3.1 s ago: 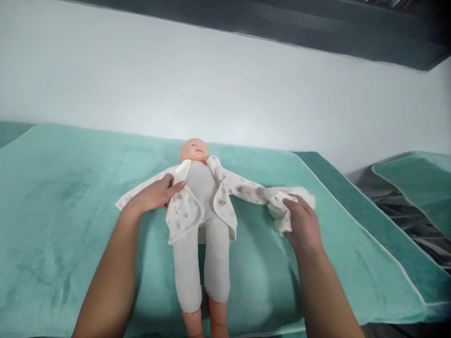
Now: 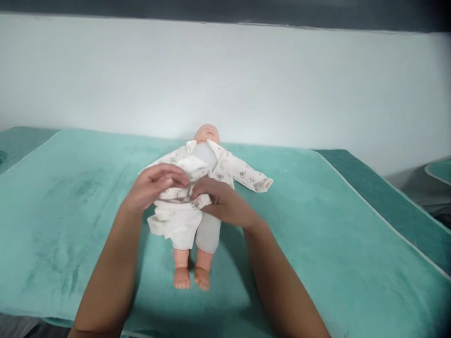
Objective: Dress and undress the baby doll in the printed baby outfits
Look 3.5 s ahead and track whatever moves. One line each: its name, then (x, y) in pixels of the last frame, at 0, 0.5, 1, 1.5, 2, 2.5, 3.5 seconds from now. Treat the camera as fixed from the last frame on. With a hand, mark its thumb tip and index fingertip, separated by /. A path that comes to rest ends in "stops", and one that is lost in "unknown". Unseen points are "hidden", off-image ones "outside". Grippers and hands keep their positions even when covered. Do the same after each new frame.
printed white baby pants: (179, 205) (182, 211) (199, 197) (202, 202) (191, 201) (206, 203) (205, 261)
left hand: (173, 179)/(179, 172) (181, 174)/(175, 175) (187, 179)/(179, 175) (188, 202)/(191, 185) (182, 179)/(179, 168) (195, 193)/(193, 176) (167, 276)/(175, 251)
right hand: (197, 205)/(192, 204) (194, 210)/(196, 208) (213, 177)/(203, 180) (214, 171)/(204, 168) (190, 207)/(185, 204) (211, 180)/(202, 178) (202, 241)/(197, 231)

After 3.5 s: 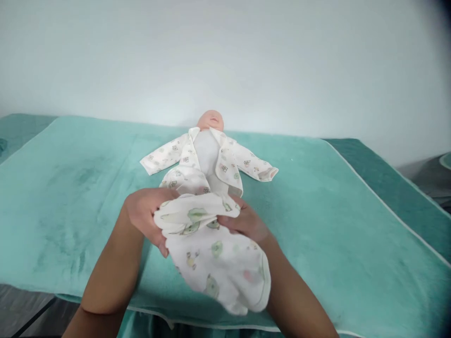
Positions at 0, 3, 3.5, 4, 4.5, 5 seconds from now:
printed white baby pants: (210, 246) (221, 198) (233, 202) (231, 198) (217, 203) (217, 195)
baby doll: (207, 161) (206, 152) stops
left hand: (171, 259)/(179, 236) (199, 175)/(209, 171) (223, 203)/(231, 180) (219, 191)/(224, 181) (207, 189)/(213, 172) (206, 177)/(210, 169)
right hand: (207, 226)/(201, 217) (229, 186)/(227, 181) unknown

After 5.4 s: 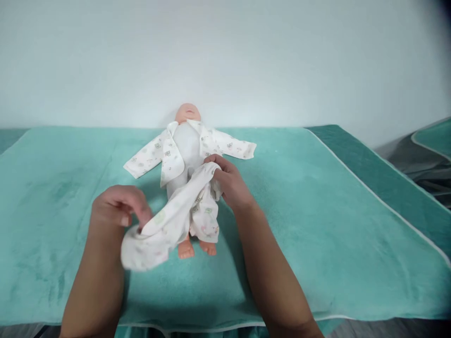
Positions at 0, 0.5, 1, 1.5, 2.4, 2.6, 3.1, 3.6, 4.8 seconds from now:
printed white baby pants: (187, 208) (197, 232) (195, 233) (197, 223) (199, 214) (196, 214) (188, 210) (189, 207) (200, 265)
left hand: (122, 218)/(136, 215) (193, 192)/(192, 188) (183, 165)/(180, 177) (191, 176)/(189, 178) (188, 172)/(191, 169) (186, 172)/(190, 171) (184, 177)/(184, 172) (192, 190)/(190, 190) (181, 262)/(180, 244)
right hand: (207, 172)/(207, 170) (202, 176)/(200, 168) (192, 196)/(189, 192) (201, 174)/(203, 172) (187, 191)/(184, 180) (188, 207)/(185, 194) (189, 196)/(183, 185) (186, 183)/(186, 178) (192, 222)/(188, 221)

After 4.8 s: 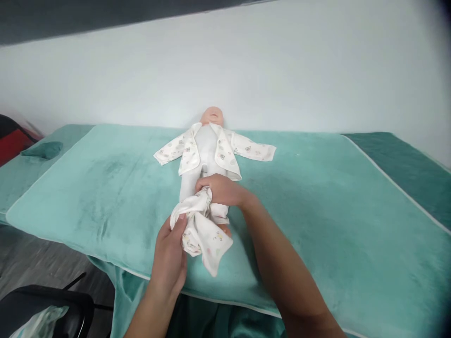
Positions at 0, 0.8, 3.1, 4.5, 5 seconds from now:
printed white baby pants: (203, 227) (195, 222) (182, 192) (195, 187) (198, 183)
left hand: (188, 213)/(190, 209) (176, 212)/(181, 210) unknown
right hand: (202, 198)/(199, 197) (199, 195)/(200, 196) (186, 171)/(170, 160) (198, 162)/(208, 167) (219, 157)/(226, 164)

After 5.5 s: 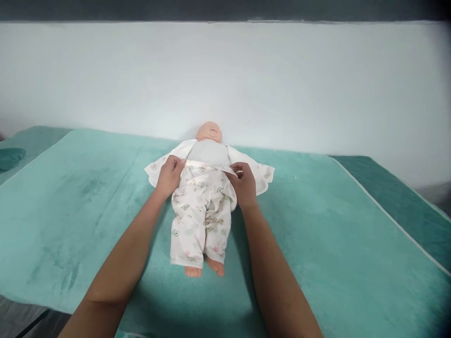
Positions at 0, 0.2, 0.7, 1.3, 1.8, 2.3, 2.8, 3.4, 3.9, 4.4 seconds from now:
left hand: (184, 162)/(181, 168) (188, 165)/(186, 172) (188, 191)/(187, 183) (188, 184)/(182, 183) (189, 183)/(185, 178) (192, 182)/(184, 175) (191, 183)/(189, 173) (182, 166)/(184, 164) (189, 165)/(188, 164) (185, 156)/(180, 157)
right hand: (225, 172)/(231, 168) (224, 174)/(232, 176) (230, 173)/(234, 181) (229, 182)/(232, 180) (232, 180)/(232, 170) (230, 177)/(231, 170) (229, 171)/(229, 170) (229, 164)/(227, 166) (225, 166)/(227, 166) (219, 153)/(221, 154)

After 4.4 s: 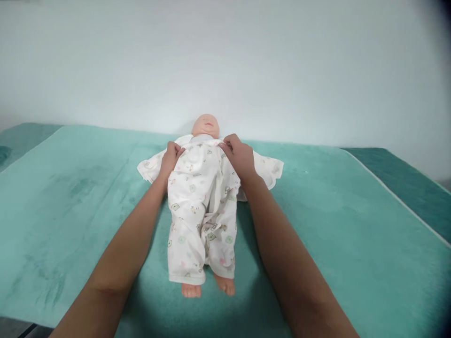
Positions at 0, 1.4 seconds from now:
left hand: (183, 150)/(179, 151) (184, 154)/(189, 147)

